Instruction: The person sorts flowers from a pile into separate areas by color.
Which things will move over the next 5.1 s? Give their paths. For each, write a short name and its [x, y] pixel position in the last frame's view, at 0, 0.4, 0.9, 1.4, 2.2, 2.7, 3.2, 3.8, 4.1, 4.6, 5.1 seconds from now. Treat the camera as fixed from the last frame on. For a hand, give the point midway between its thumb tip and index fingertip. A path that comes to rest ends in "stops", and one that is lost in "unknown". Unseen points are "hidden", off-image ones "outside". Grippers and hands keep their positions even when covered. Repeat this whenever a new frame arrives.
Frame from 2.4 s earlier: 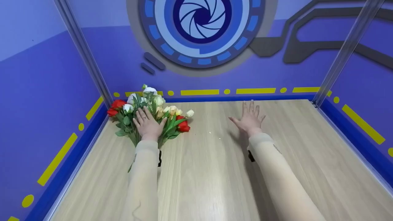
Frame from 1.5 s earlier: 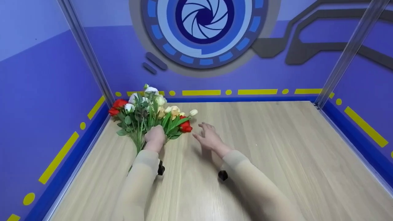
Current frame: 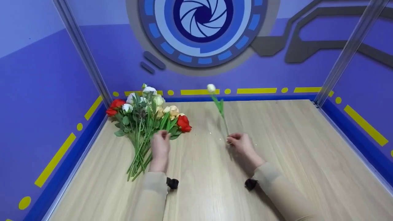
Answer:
white tulip: [222, 114] [257, 113] [293, 115] [306, 123] stops
white tulip: hidden [166, 127] [166, 127] [168, 127] [171, 124] [192, 122] [200, 125] [205, 123] [221, 114] [257, 105] [284, 108]
left hand: [172, 135] [160, 143] [162, 145] [165, 142] [176, 136] [198, 136] [207, 139] [203, 135] [181, 136] [166, 148] [166, 150]
right hand: [229, 141] [262, 136] [297, 139] [315, 145] [305, 135] [232, 140] [208, 152] [213, 149] [229, 141] [262, 130] [285, 131]

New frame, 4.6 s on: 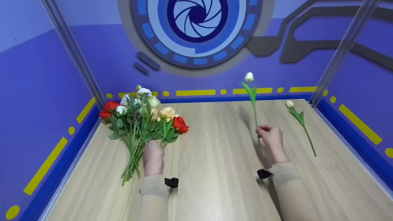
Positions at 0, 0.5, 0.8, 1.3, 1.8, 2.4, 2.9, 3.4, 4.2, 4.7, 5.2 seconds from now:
white tulip: [254, 106] [280, 108] [293, 112] [300, 120] [301, 123] stops
yellow tulip: [165, 134] [165, 134] [165, 135] [164, 132] [169, 128] [175, 127] [188, 126] [199, 127] [217, 117] [256, 103] [290, 108]
left hand: [162, 151] [161, 153] [161, 153] [163, 145] [170, 140] [181, 138] [195, 139] [207, 141] [189, 138] [171, 146] [165, 151]
right hand: [258, 131] [281, 131] [293, 134] [305, 142] [305, 144] [278, 127] [222, 145] [208, 157] [224, 144] [257, 130] [288, 133]

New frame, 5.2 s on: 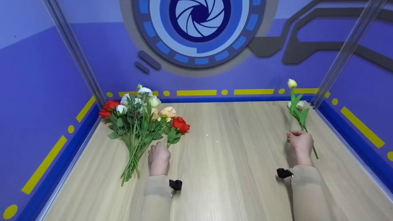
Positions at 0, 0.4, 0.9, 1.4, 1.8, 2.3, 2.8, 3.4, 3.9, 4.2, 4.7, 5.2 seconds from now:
yellow tulip: [292, 110] [299, 122] [300, 128] stops
red rose: [169, 143] [169, 143] [170, 142] [170, 142] [173, 137] [183, 131] [193, 133] [206, 127] [238, 116] [252, 116] [269, 124] [272, 128]
peach rose: [157, 130] [157, 130] [157, 130] [157, 130] [157, 130] [157, 130] [157, 130] [157, 130] [157, 130] [158, 130] [168, 136] [168, 128]
left hand: [166, 151] [166, 154] [166, 153] [165, 152] [176, 145] [187, 137] [198, 138] [187, 138] [156, 143] [155, 144] [158, 151] [163, 143]
right hand: [290, 134] [308, 145] [311, 151] [311, 147] [290, 134] [244, 139] [207, 162] [217, 156] [245, 143] [255, 141] [274, 145] [280, 146]

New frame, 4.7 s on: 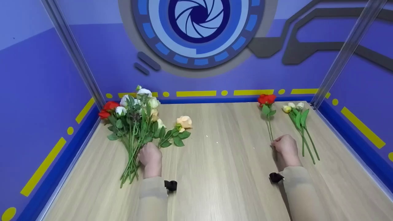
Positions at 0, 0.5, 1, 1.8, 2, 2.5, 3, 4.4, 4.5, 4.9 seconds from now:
peach rose: [167, 138] [168, 130] [174, 126] [187, 125] [192, 126] [200, 128] [212, 125] [238, 129] stops
white multi-bloom flower sprig: [141, 116] [141, 116] [141, 116] [141, 116] [141, 116] [141, 116] [141, 116] [139, 118] [138, 117] [133, 117]
left hand: [157, 152] [162, 144] [173, 141] [194, 139] [198, 140] [208, 142] [187, 137] [144, 151] [146, 151] [144, 146]
right hand: [274, 146] [280, 147] [282, 149] [241, 142] [224, 151] [208, 163] [219, 155] [244, 151] stops

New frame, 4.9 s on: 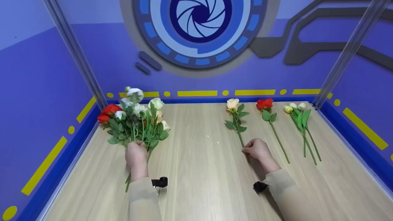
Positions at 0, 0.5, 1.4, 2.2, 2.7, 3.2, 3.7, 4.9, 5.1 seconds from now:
white multi-bloom flower sprig: [134, 117] [145, 117] [159, 106] [202, 114] [200, 123] [207, 130] stops
pale green-white rose: [152, 125] [152, 125] [152, 125] [152, 125] [152, 125] [152, 125] [167, 138] [154, 129] [152, 127]
left hand: [145, 146] [146, 137] [163, 128] [207, 138] [176, 136] [150, 148] [157, 156] [151, 148] [151, 143]
right hand: [246, 152] [246, 152] [243, 147] [209, 160] [214, 159] [219, 160] stops

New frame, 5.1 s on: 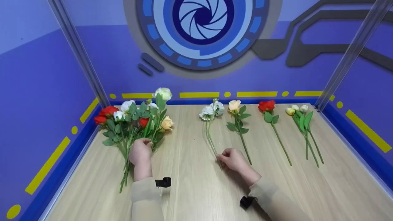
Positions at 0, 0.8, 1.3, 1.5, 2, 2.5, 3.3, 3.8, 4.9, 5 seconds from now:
pale green-white rose: [155, 124] [185, 121] [198, 124] [198, 126] [195, 131] [187, 135] stops
peach rose: [157, 139] [157, 139] [157, 139] [157, 139] [157, 139] [155, 144] [158, 136] [167, 130] [207, 123] [212, 121]
left hand: [153, 144] [192, 137] [205, 141] [202, 141] [156, 154] [152, 159] [163, 148] [172, 142] [184, 139] [176, 139]
right hand: [221, 160] [211, 158] [207, 161] [207, 162] [203, 158] [194, 158] [192, 161] [192, 161] [210, 153] [217, 149]

